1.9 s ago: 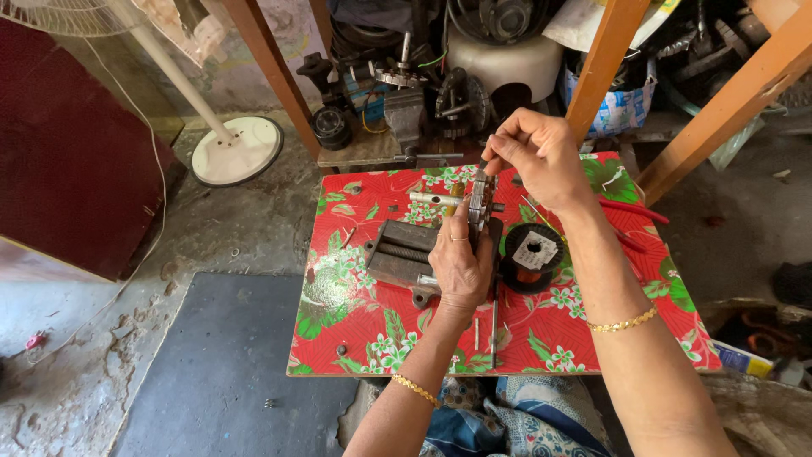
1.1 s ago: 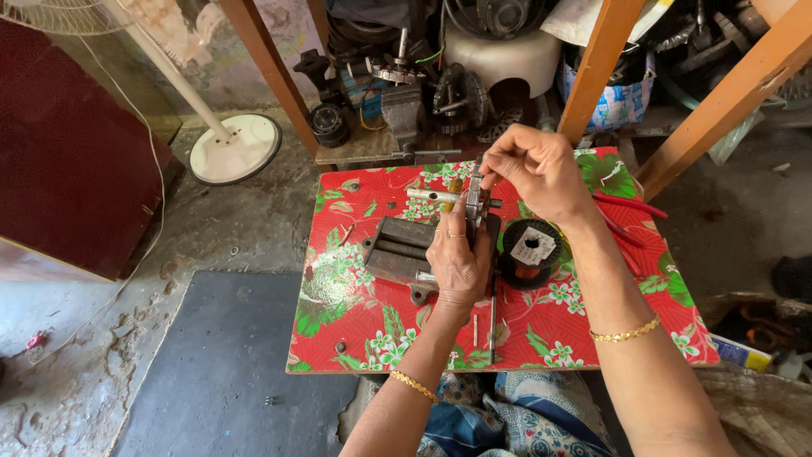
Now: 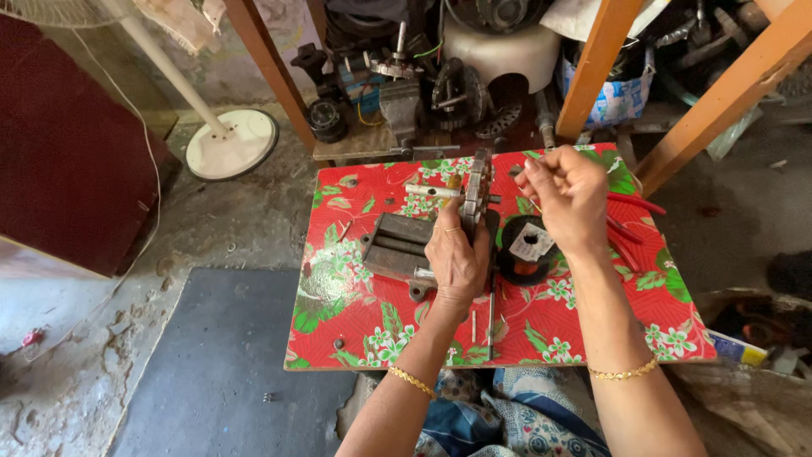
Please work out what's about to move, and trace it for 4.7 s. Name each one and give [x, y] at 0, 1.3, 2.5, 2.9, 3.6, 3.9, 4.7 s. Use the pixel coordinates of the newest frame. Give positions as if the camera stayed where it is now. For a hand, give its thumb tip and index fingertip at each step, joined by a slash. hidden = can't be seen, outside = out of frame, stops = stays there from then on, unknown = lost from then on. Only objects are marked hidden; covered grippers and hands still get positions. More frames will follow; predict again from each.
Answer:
thin copper wire: [518, 182] [494, 198] hidden [502, 204] [497, 210] [497, 208] [505, 201]
left hand: [480, 224]/[459, 198] [481, 223]/[460, 186] [492, 172]/[474, 152] [482, 208]/[464, 182] [484, 189]/[463, 193] [485, 188]/[463, 193] [488, 203]/[456, 186]
right hand: [526, 161]/[524, 167] [497, 194]/[506, 203] [504, 220]/[511, 223] [507, 207]/[513, 217] [503, 209]/[510, 218] [506, 208]/[513, 217] [515, 201]/[518, 210]

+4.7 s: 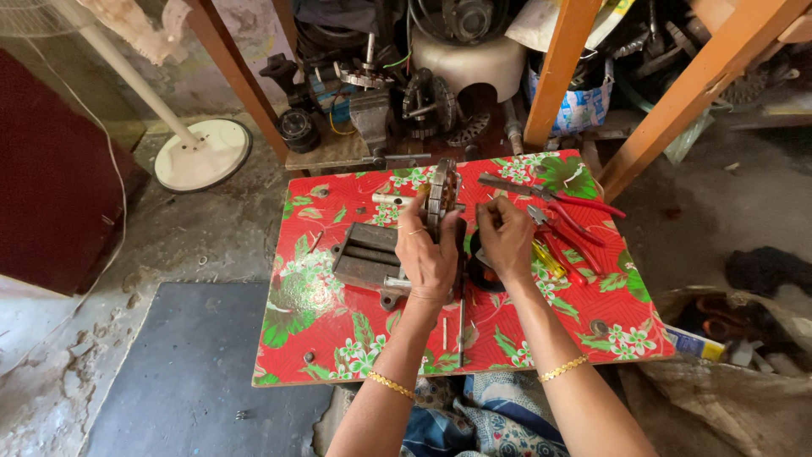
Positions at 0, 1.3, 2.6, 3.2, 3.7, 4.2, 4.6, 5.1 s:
thin copper wire: [472, 207] [455, 215] [446, 177] hidden hidden [427, 213] [443, 208] [459, 206]
right hand: [481, 207]/[484, 216] [464, 227]/[471, 222] [449, 182]/[457, 185] [422, 181]/[434, 182] [417, 217]/[422, 212] [435, 217]/[433, 203] [449, 211]/[455, 206] [465, 207]/[467, 211]

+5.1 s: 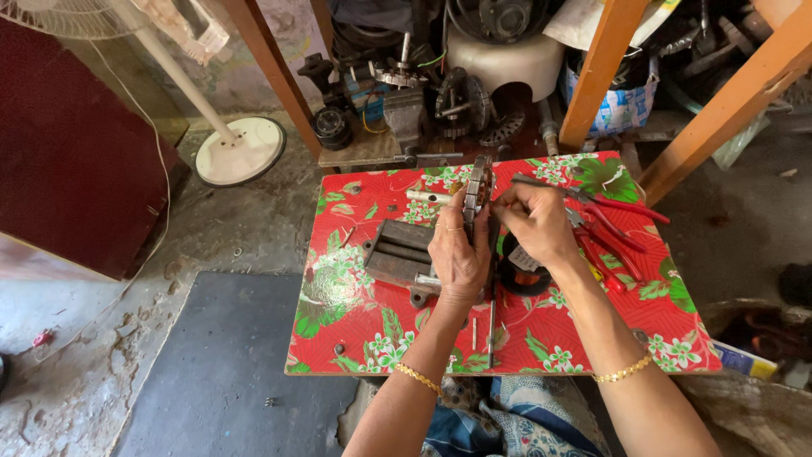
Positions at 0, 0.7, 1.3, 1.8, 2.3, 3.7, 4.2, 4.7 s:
yellow-handled screwdriver: [594, 270] [594, 270] [594, 270] [594, 270] [583, 220] hidden hidden hidden
thin copper wire: [491, 206] [485, 204] [487, 202] [499, 205] [510, 183] [442, 170] [423, 178] [461, 193]
left hand: [483, 209]/[462, 189] [481, 211]/[460, 193] [484, 209]/[460, 191] [489, 211]/[462, 204] [481, 212]/[461, 186] [478, 214]/[458, 188] [477, 213]/[446, 188] [483, 212]/[456, 184]
right hand: [497, 207]/[499, 211] [489, 209]/[489, 208] [490, 205]/[493, 204] [510, 208]/[510, 211] [523, 180]/[524, 186] [446, 164]/[445, 162] [430, 177]/[434, 173] [471, 194]/[480, 191]

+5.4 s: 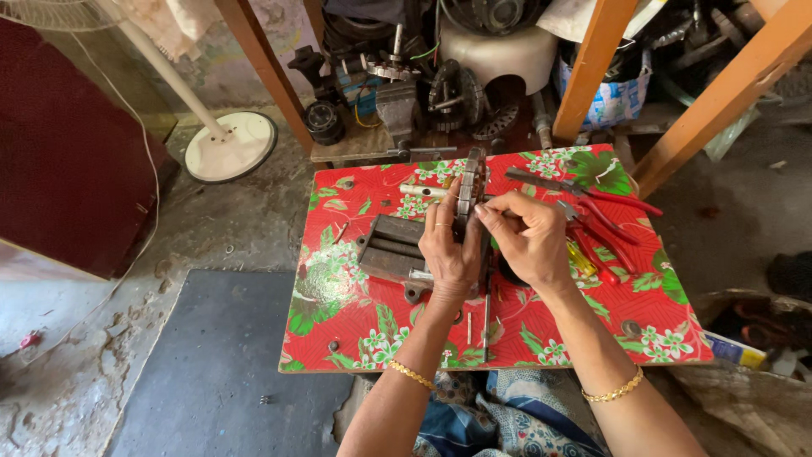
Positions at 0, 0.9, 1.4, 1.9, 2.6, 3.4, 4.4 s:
yellow-handled screwdriver: [576, 255] [576, 255] [576, 255] [576, 255] [576, 255] [575, 208] hidden
thin copper wire: [478, 207] [494, 201] [494, 208] [511, 201] hidden hidden hidden
left hand: [478, 211]/[454, 178] [468, 248]/[451, 186] [441, 218]/[417, 186] [478, 210]/[457, 186] [476, 215]/[454, 192] [476, 214]/[452, 179] [475, 212]/[454, 178]
right hand: [483, 209]/[488, 211] [508, 200]/[507, 199] [504, 208]/[519, 210] [528, 193]/[545, 201] [580, 197]/[577, 191] [573, 193]/[576, 190] [526, 197]/[511, 177]

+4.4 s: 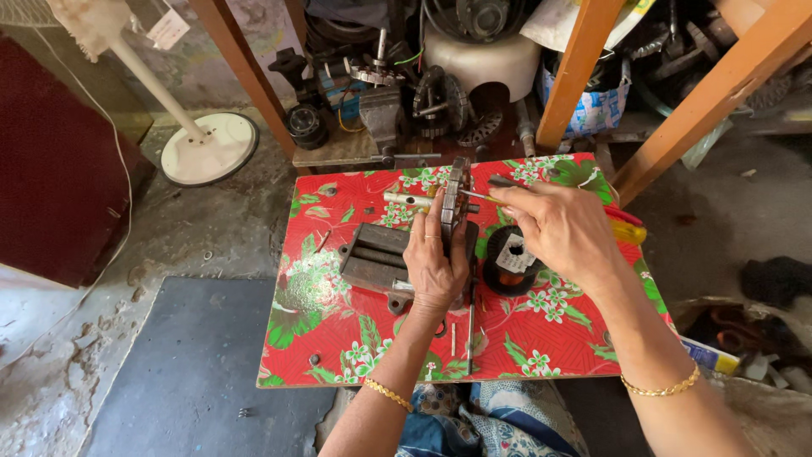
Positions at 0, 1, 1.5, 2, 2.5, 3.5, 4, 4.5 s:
yellow-handled screwdriver: hidden [565, 231] [586, 232] [573, 222] [562, 222] hidden hidden [579, 287]
thin copper wire: hidden hidden hidden hidden hidden hidden [493, 229] [535, 213]
left hand: [459, 222]/[439, 188] [458, 224]/[438, 190] [461, 224]/[439, 188] [461, 223]/[441, 189] [460, 223]/[438, 190] [463, 228]/[436, 194] [478, 233]/[473, 198] [484, 243]/[486, 240]
right hand: [511, 209]/[496, 189] [506, 215]/[499, 201] [526, 225]/[513, 214] [507, 220]/[501, 210] [503, 212]/[502, 211] [477, 221]/[481, 196] [505, 232]/[508, 234] [545, 224]/[544, 220]

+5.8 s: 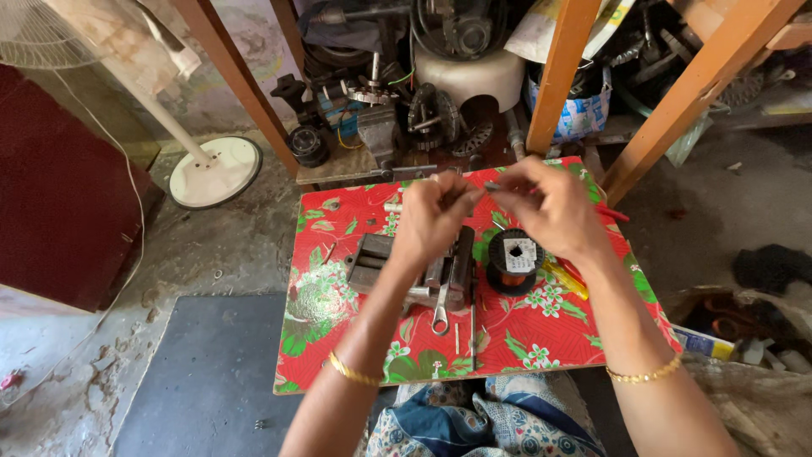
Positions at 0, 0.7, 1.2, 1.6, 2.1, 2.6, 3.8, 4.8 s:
thin copper wire: [485, 189] [460, 188] [457, 172] [459, 162] [460, 152] [465, 155] [447, 143] [448, 197]
left hand: [480, 193]/[469, 198] [444, 167]/[443, 174] [445, 160]/[440, 170] [450, 145]/[447, 154] [447, 138]/[444, 150] [457, 136]/[452, 148] [426, 139]/[423, 152] [438, 200]/[440, 189]
right hand: [500, 201]/[506, 184] [466, 206]/[474, 205] [466, 202]/[473, 203] [468, 200]/[473, 206] [469, 194]/[469, 200] [470, 190]/[469, 200] [470, 189]/[474, 202] [573, 180]/[555, 204]

